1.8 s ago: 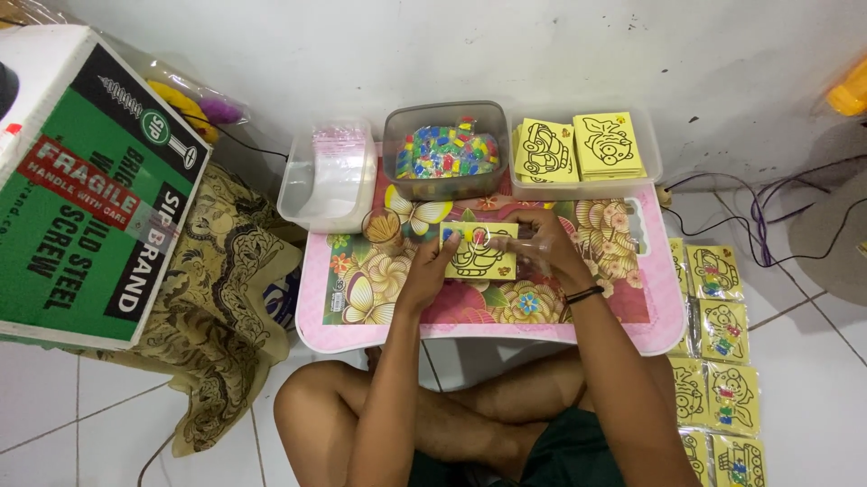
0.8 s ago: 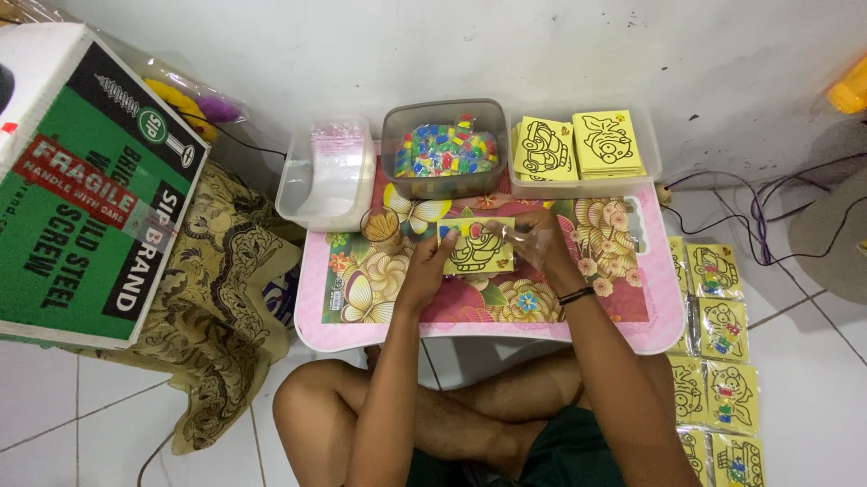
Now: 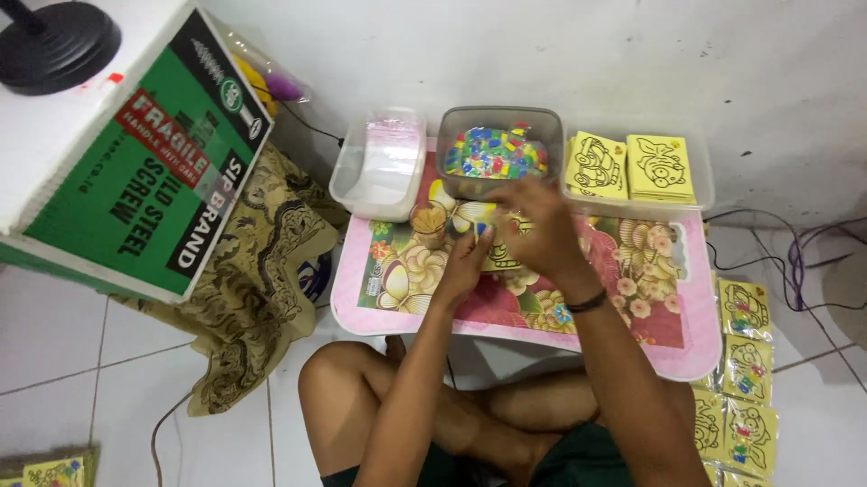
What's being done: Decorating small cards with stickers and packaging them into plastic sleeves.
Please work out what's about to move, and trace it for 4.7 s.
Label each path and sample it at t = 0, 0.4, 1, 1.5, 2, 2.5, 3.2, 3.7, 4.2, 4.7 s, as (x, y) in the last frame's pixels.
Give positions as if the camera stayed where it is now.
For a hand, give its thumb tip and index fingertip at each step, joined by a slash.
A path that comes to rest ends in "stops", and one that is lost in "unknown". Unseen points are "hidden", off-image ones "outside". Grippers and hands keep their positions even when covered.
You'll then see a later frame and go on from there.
yellow car card in clear sleeve: (499, 248) (527, 231) (505, 254) (508, 241) (513, 240) (514, 240) (516, 237) (515, 239) (510, 231) (523, 226)
wooden toothpick: hidden hidden (447, 201) (647, 236) (562, 240) hidden hidden hidden hidden hidden
left hand: (489, 228)/(498, 247) (477, 231)/(489, 243) (485, 236)/(501, 236) (482, 222)/(496, 238) (485, 223)/(494, 239) (487, 219)/(499, 234) (515, 248)/(509, 232) (513, 250)/(507, 233) (508, 242)/(501, 229) (516, 241)/(515, 237)
right hand: (500, 218)/(484, 197) (439, 235)/(432, 229) (454, 212)/(454, 209) (632, 234)/(635, 227) (556, 244)/(555, 233) (534, 259)/(543, 252) (533, 248)/(536, 240) (543, 242)/(537, 248) (563, 238)/(565, 202) (566, 227)/(622, 193)

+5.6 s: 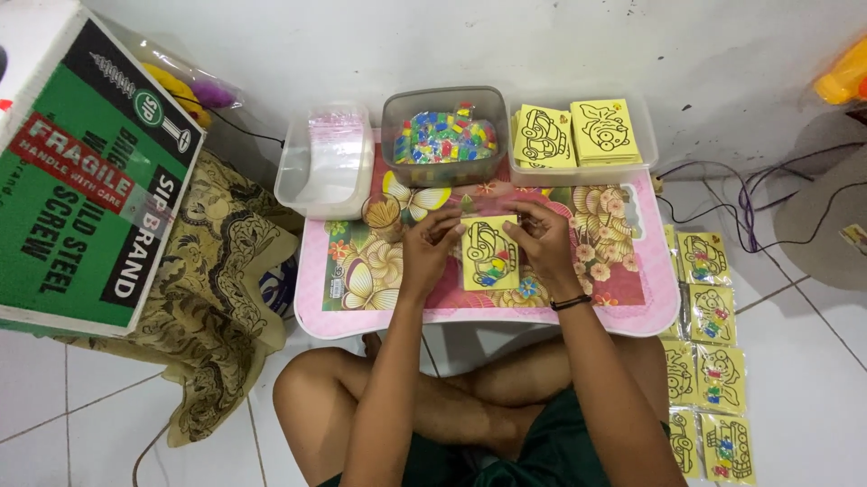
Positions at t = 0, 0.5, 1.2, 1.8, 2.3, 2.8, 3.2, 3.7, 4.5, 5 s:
yellow car card in clear sleeve: (490, 252) (484, 260) (486, 243) (650, 275) (766, 440) (725, 461) (726, 455) (733, 441) stops
clear plastic sleeve: hidden hidden hidden hidden hidden hidden hidden hidden (339, 147) (312, 151)
left hand: (464, 227)/(461, 212) (462, 226)/(461, 221) (460, 226)/(452, 209) (458, 236)/(464, 228) (463, 230)/(466, 226) (472, 236)/(473, 233) (468, 237)/(470, 234) (462, 242)/(468, 236) (454, 238)/(455, 233) (465, 245)/(461, 244)
right hand: (502, 230)/(503, 208) (496, 230)/(503, 223) (502, 220)/(516, 202) (664, 274)/(677, 254) (781, 442)/(787, 420) (748, 469)/(757, 447) (733, 452)/(758, 439) (710, 282)/(736, 265) (338, 187)/(337, 163) (307, 158)/(304, 150)

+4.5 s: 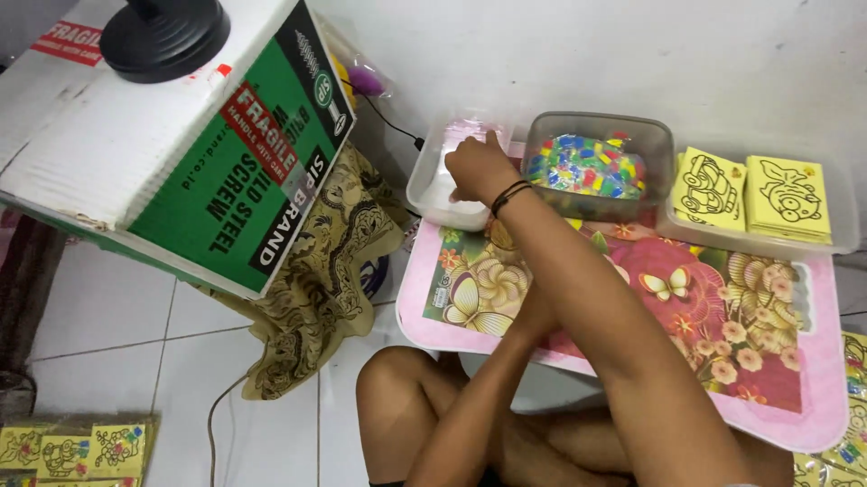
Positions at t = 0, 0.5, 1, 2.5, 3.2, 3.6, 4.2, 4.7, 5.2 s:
clear plastic sleeve: (467, 160) (450, 163) (587, 227) (615, 276) (624, 277) (618, 276) (613, 288) (625, 292) (625, 285)
yellow fish card: (787, 193) (787, 193) (787, 193) (787, 193) (787, 193) (787, 193) (787, 193) (757, 189) (751, 188)
left hand: (569, 276)/(571, 271) (580, 286)/(574, 283) (551, 253)/(581, 237) (602, 292)/(591, 291) (598, 277)/(594, 293) (602, 280)/(594, 296) stops
right hand: (456, 198)/(461, 175) (444, 168)/(444, 161) (608, 241)/(605, 234) (616, 288)/(623, 282) (632, 275)/(659, 245) (620, 282)/(621, 268) (646, 267)/(644, 283) (766, 203)/(765, 186) (774, 219)/(766, 209)

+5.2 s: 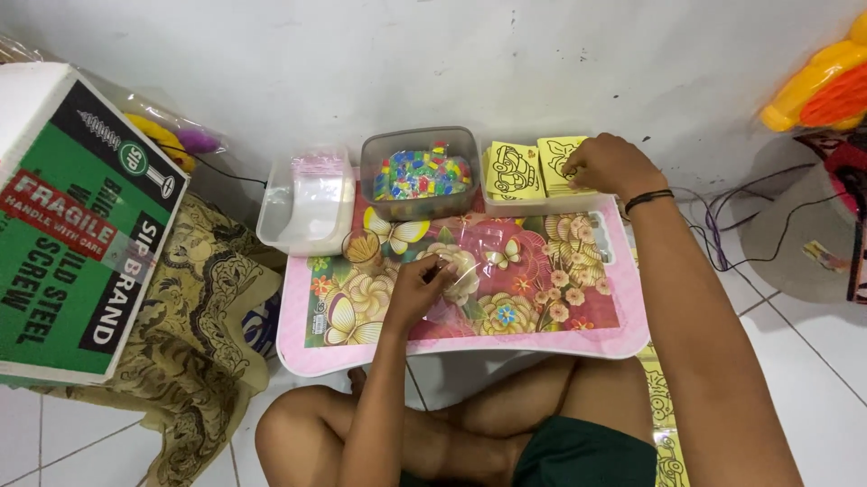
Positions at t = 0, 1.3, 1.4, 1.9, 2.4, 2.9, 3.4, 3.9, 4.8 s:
clear plastic sleeve: (473, 265) (483, 262) (482, 262) (480, 269) (468, 263) (477, 264) (472, 255) (467, 254) (470, 240)
yellow fish card: (564, 161) (500, 232) (499, 238) (485, 260) (496, 245) (492, 256) (498, 245) (475, 254) (468, 241)
left hand: (456, 268)/(452, 280) (459, 273)/(459, 282) (457, 272)/(458, 280) (459, 284)/(454, 290) (444, 261)/(450, 254) (442, 260)/(452, 260) (399, 240)/(443, 243) (437, 258)/(423, 222) (447, 258)/(442, 251)
right hand: (576, 183)/(571, 176) (534, 213)/(525, 206) (532, 215)/(522, 208) (492, 254)/(494, 233) (508, 234)/(508, 211) (511, 242)/(504, 227) (516, 241)/(518, 226) (504, 269)/(501, 261) (499, 240)/(505, 225)

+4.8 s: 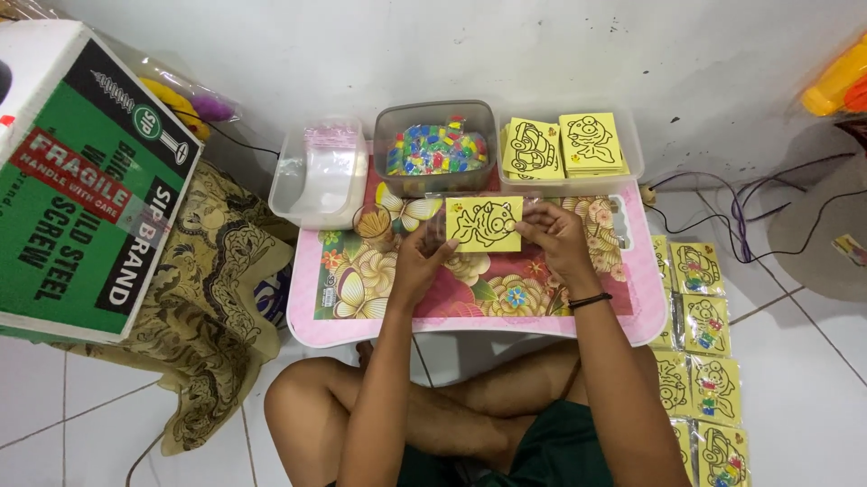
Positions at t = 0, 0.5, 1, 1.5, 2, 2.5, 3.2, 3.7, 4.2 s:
yellow fish card: (484, 223) (468, 227) (463, 229) (463, 225) (464, 232) (466, 232) (464, 228) (466, 235) (469, 235)
small multicolored decoration packet: hidden hidden hidden hidden hidden (451, 157) (559, 176) (532, 229) (487, 225)
left hand: (461, 241)/(456, 234) (459, 245)/(451, 228) (438, 227)/(449, 229) (438, 230)/(445, 220) (439, 231)/(449, 231) (442, 233)/(452, 227) (440, 227)/(449, 227) (443, 230)/(449, 239) (444, 232)/(451, 239)
right hand: (515, 224)/(522, 209) (510, 232)/(510, 217) (518, 222)/(511, 223) (548, 209)/(541, 214) (509, 144)/(507, 146) (458, 160)/(453, 151) (561, 184)/(564, 174) (529, 236)/(529, 226) (488, 238)/(508, 200)

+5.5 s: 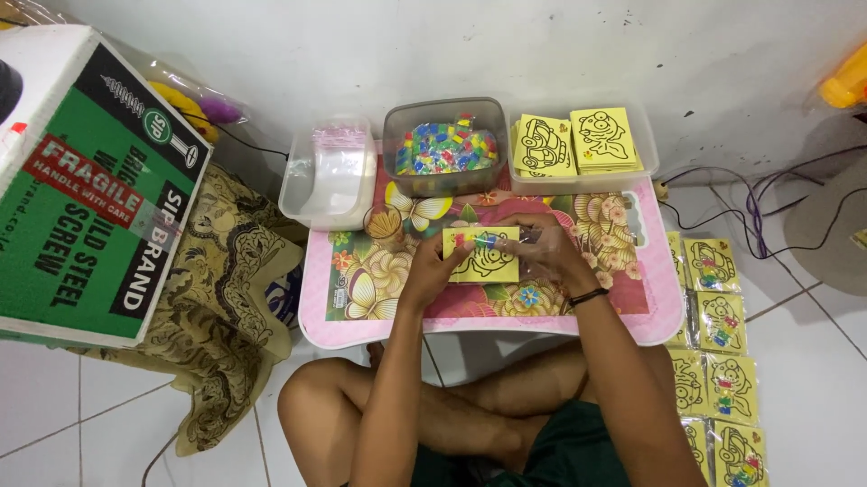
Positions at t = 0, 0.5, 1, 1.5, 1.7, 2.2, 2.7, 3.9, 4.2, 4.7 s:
clear plastic sleeve: (494, 254) (499, 252) (500, 251) (498, 252) (498, 251) (499, 253) (498, 249) (487, 234) (484, 238) (505, 236)
yellow fish card: (481, 254) (486, 253) (486, 251) (485, 252) (485, 251) (485, 253) (484, 249) (471, 236) (470, 240) (487, 236)
small multicolored decoration packet: (477, 241) (479, 240) (478, 237) (478, 236) (478, 235) (479, 236) (476, 233) (460, 222) (459, 226) hidden
left hand: (468, 245)/(468, 250) (458, 245)/(468, 248) (461, 244)/(470, 247) (457, 240)/(468, 243) (457, 239)/(468, 244) (457, 239)/(469, 246) (456, 237)/(470, 243) (440, 227)/(455, 226) (442, 230)/(457, 226) (443, 238)/(457, 232)
right hand: (489, 246)/(489, 232) (490, 237)/(496, 232) (496, 241)/(497, 229) (490, 247)/(495, 233) (496, 242)/(494, 232) (491, 240)/(495, 237) (494, 235)/(499, 235) (502, 144)/(499, 158) (441, 189)/(437, 184) (390, 247)/(385, 241)

